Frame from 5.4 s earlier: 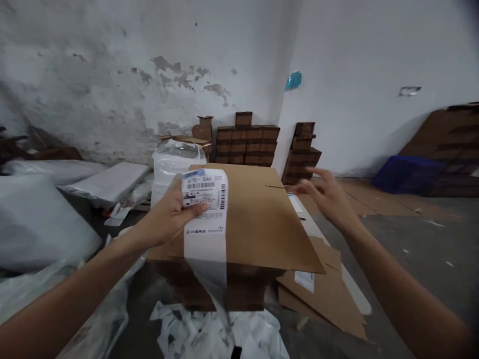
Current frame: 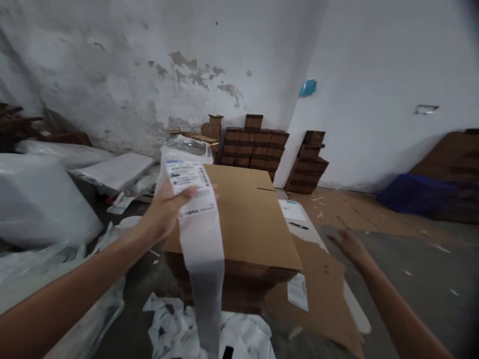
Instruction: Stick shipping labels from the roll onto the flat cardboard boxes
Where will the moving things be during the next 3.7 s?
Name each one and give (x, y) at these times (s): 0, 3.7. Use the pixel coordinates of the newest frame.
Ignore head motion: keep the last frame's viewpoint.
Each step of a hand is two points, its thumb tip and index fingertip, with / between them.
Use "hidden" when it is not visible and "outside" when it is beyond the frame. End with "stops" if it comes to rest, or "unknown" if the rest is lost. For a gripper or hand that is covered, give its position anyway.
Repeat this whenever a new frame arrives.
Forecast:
strip of white shipping labels: (198, 219) (181, 221)
left hand: (203, 188)/(203, 174) (182, 198)/(177, 188)

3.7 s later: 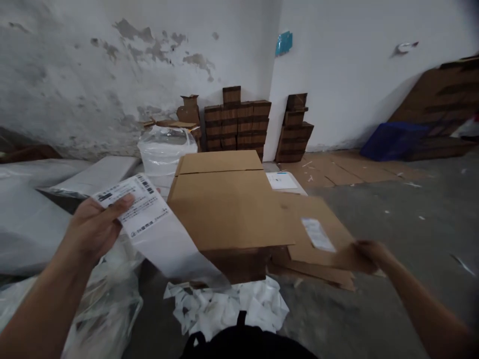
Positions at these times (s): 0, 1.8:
strip of white shipping labels: (153, 224) (177, 223)
left hand: (146, 199)/(141, 189) (179, 199)/(181, 187)

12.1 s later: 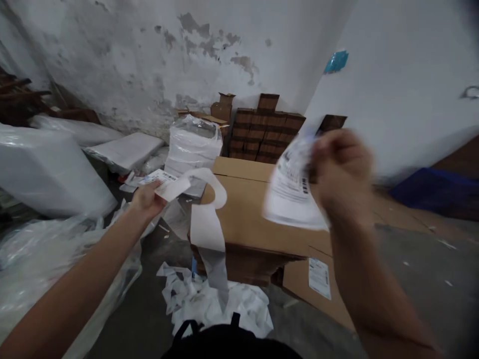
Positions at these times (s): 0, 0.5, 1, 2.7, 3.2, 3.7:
strip of white shipping labels: (196, 194) (207, 203) (223, 216) (220, 221) (226, 223) (233, 210)
flat cardboard box: (251, 207) (266, 209) (336, 284) (336, 284) (336, 284) hidden
flat cardboard box: hidden hidden (259, 208) (259, 208) (277, 215) (331, 274)
white shipping label: (293, 187) (258, 211) (326, 279) (326, 279) (326, 279) hidden
right hand: (295, 151)/(292, 159) (296, 213)/(296, 216) (328, 223)/(337, 211) (306, 216)/(303, 215) (319, 220)/(318, 215) (323, 215)/(328, 205)

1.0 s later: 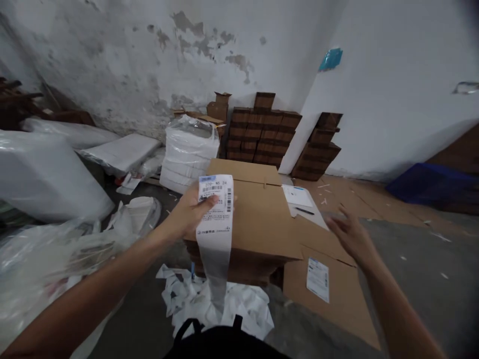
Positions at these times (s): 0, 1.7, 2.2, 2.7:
strip of white shipping labels: (215, 219) (213, 223) (219, 226) (225, 212)
flat cardboard box: (251, 209) (254, 208) (272, 215) (325, 273)
left hand: (227, 196)/(226, 186) (206, 184)/(212, 188) (220, 196)/(219, 202) (230, 192)/(228, 180)
right hand: (322, 222)/(331, 209) (300, 216)/(297, 214) (313, 219)/(312, 213) (316, 214)/(322, 203)

